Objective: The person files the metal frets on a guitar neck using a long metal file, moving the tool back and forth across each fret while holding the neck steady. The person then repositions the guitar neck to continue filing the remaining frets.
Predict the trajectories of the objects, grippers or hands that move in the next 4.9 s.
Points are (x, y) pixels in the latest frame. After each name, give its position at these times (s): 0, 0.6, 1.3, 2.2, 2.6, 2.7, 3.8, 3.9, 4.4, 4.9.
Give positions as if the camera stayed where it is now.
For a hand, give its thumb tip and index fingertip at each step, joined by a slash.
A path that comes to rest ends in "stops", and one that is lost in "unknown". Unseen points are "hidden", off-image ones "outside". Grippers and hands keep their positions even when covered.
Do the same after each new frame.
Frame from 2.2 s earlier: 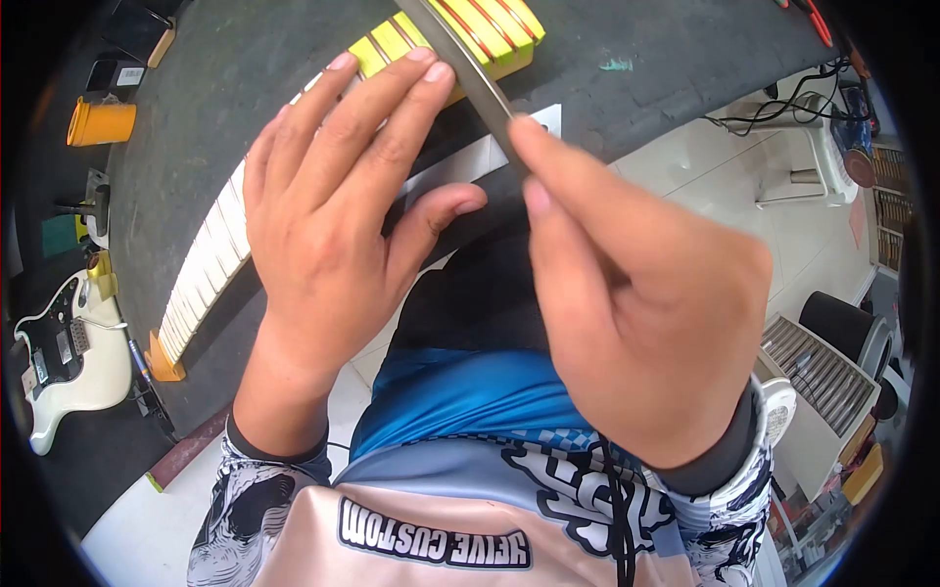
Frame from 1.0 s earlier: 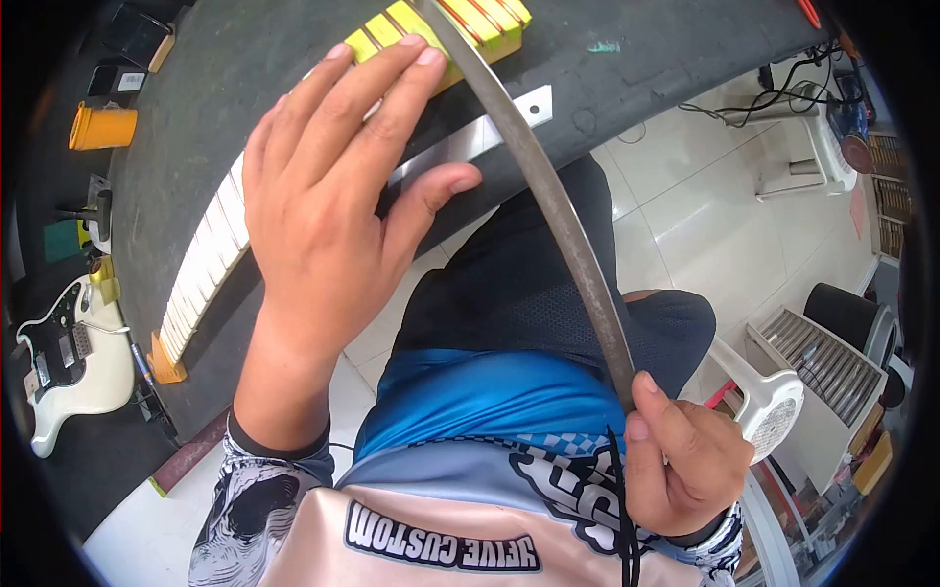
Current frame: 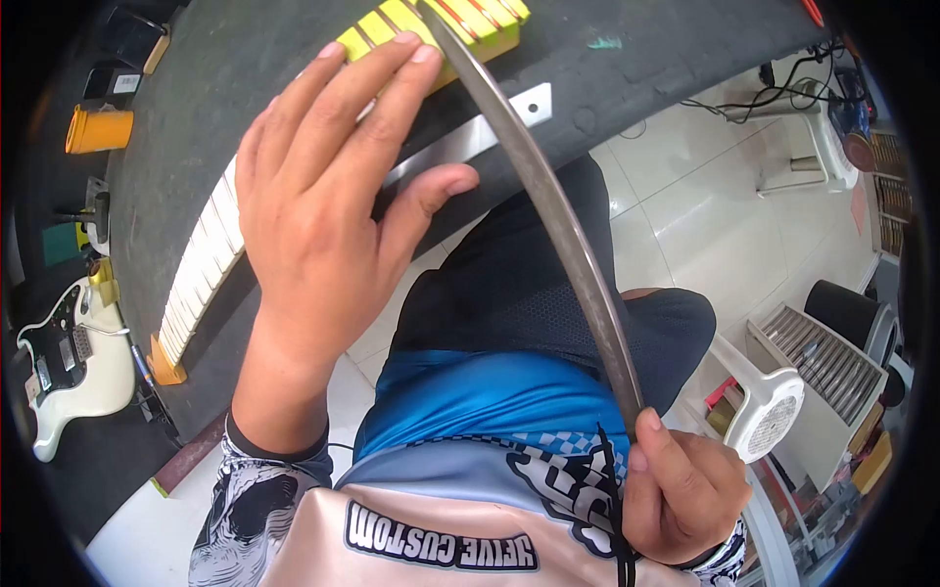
long metal file: (555, 208) (591, 161) (545, 191) (485, 84) (570, 201) (555, 214) (542, 201) (528, 168) (597, 165) (547, 216)
right hand: (644, 443)/(644, 398) (678, 388)/(676, 326) (643, 436)/(643, 392) (578, 239)/(543, 156) (661, 444)/(665, 401) (651, 451)/(653, 409) (637, 429)/(637, 389) (629, 391)/(616, 338) (655, 391)/(676, 322) (640, 454)/(643, 415)

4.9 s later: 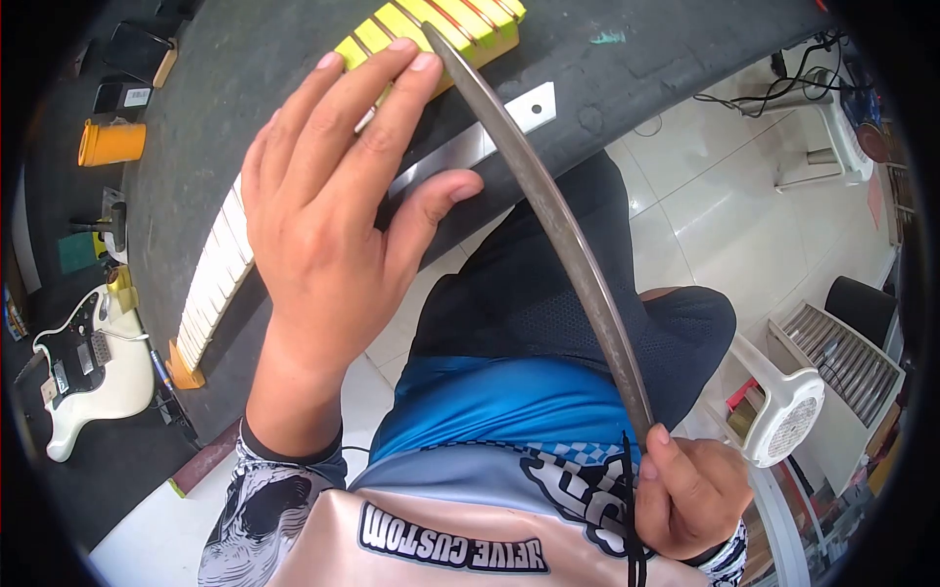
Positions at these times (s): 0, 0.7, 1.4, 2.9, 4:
long metal file: (558, 220) (546, 122) (556, 221) (557, 205) (566, 220)
guitar neck with yellow and white tape: (237, 235) (234, 235) (236, 240) (234, 216) (237, 206)
right hand: (653, 464)/(655, 425) (638, 303)/(617, 222) (648, 454)/(648, 418) (650, 459)/(653, 420) (655, 470)/(658, 437)

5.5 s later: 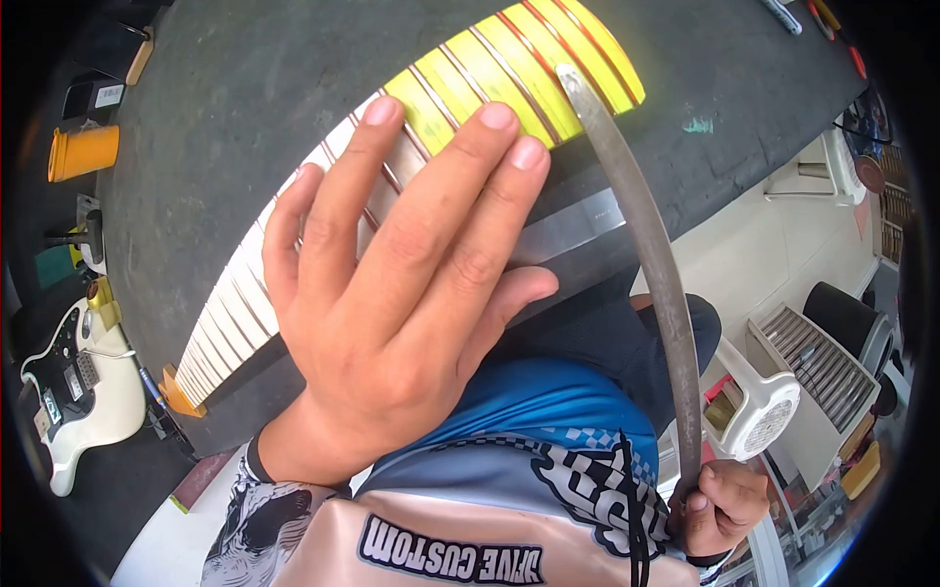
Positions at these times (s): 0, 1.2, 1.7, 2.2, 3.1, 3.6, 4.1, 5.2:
long metal file: (661, 264) (600, 269) (600, 153) (608, 264) (606, 175) (604, 282) (572, 161) (734, 322)
guitar neck with yellow and white tape: (257, 271) (264, 284) (265, 290) (271, 313) (267, 307) (272, 320) (268, 307) (250, 408)
left hand: (536, 280)/(502, 150) (535, 276)/(506, 147) (538, 270)/(504, 140) (534, 268)/(513, 147) (535, 263)/(506, 137) (532, 262)/(517, 147) (533, 263)/(508, 135) (508, 182)/(429, 2)
right hand: (692, 498)/(704, 471) (668, 489)/(672, 474) (680, 279)/(672, 193) (678, 493)/(683, 470) (680, 349)/(680, 288) (673, 492)/(678, 473) (663, 362)/(656, 297) (705, 360)/(709, 349)

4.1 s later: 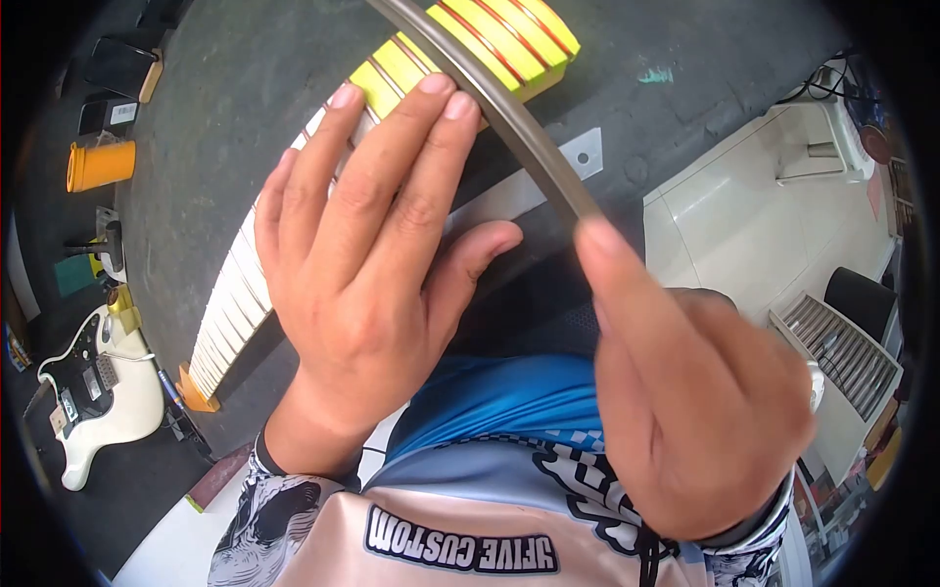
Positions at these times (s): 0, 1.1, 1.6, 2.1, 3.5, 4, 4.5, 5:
long metal file: (507, 114) (749, 306) (741, 292) (733, 279) (718, 224) (641, 242) (534, 82) (636, 250)
guitar neck with yellow and white tape: (250, 264) (230, 356) (220, 288) (221, 247) (228, 275) (231, 261) (230, 243) (232, 237)
left hand: (498, 225)/(449, 103) (462, 148)/(370, 5) (458, 148)/(388, 30) (464, 166)/(385, 34) (492, 230)/(485, 84) (497, 232)/(478, 94) (502, 232)/(474, 90) (511, 240)/(476, 96)
right hand: (640, 316)/(608, 233) (721, 348)/(725, 336) (717, 333)/(719, 323) (716, 316)/(716, 308) (736, 489)/(760, 468) (717, 481)/(720, 450) (715, 372)/(677, 248) (714, 478)/(713, 446)

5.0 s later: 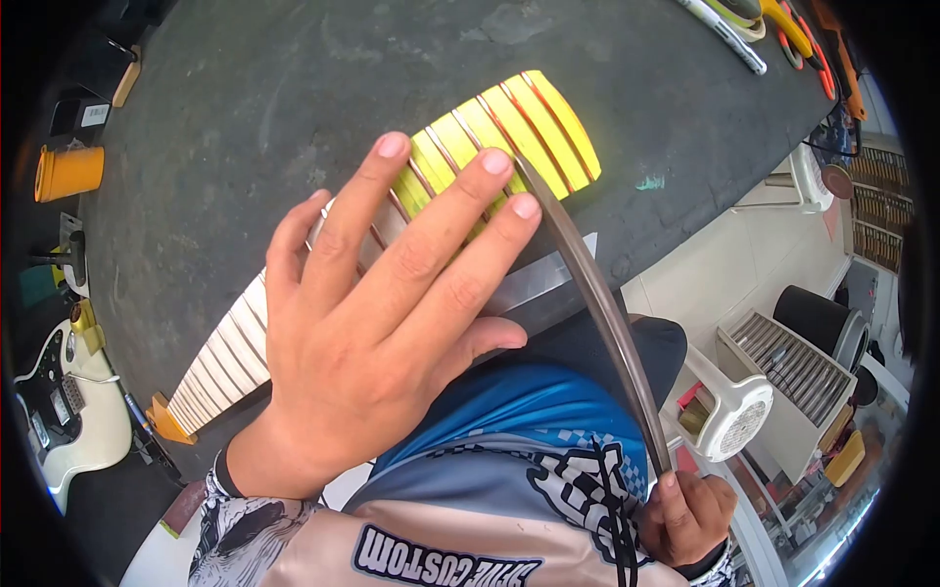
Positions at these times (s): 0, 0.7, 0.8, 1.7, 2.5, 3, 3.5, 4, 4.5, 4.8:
long metal file: (602, 305) (601, 309) (585, 272) (549, 201) (585, 269) (561, 193) (616, 302) (646, 240) (623, 305) (611, 298)
guitar neck with yellow and white tape: (256, 323) (264, 327) (264, 331) (261, 332) (260, 329) (252, 328) (251, 329) (248, 333) (267, 355) (265, 355)
left hand: (517, 331)/(500, 202) (517, 334)/(492, 192) (515, 334)/(489, 191) (513, 337)/(492, 186) (514, 342)/(491, 190) (509, 338)/(493, 191) (510, 338)/(499, 196) (502, 343)/(493, 200) (498, 326)/(502, 208) (500, 329)/(505, 208)
right hand: (667, 491)/(665, 469) (670, 489)/(663, 468) (671, 481)/(662, 453) (650, 436)/(642, 374) (663, 490)/(662, 457) (652, 434)/(640, 371) (663, 502)/(661, 476) (663, 474)/(671, 449) (672, 490)/(668, 473) (668, 491)/(662, 471)

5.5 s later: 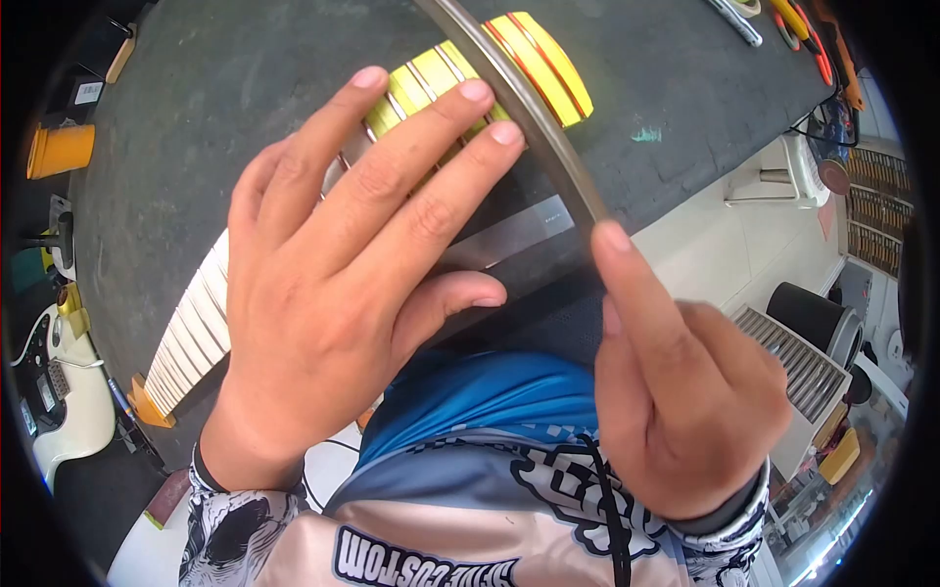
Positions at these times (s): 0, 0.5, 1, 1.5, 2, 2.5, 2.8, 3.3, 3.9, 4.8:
long metal file: (526, 110) (602, 266) (577, 228) (602, 196) (572, 278) (542, 175) (522, 134) (551, 221) (587, 285) (589, 298)
guitar neck with yellow and white tape: (216, 286) (226, 305) (231, 312) (228, 319) (225, 311) (216, 284) (214, 270) (219, 265) (219, 254) (219, 252)
left hand: (489, 287)/(481, 135) (492, 285)/(491, 143) (490, 290)/(491, 141) (484, 291)/(491, 144) (487, 290)/(488, 139) (493, 302)/(473, 130) (502, 310)/(467, 131) (505, 319)/(476, 135) (511, 323)/(468, 133) (516, 324)/(467, 131)
right hand: (649, 338)/(617, 248) (667, 472)/(663, 448) (657, 446)/(658, 410) (659, 370)/(666, 312) (648, 483)/(653, 460) (655, 418)/(656, 351) (637, 374)/(632, 295) (665, 474)/(664, 430) (668, 497)/(673, 469) (672, 497)/(674, 467)

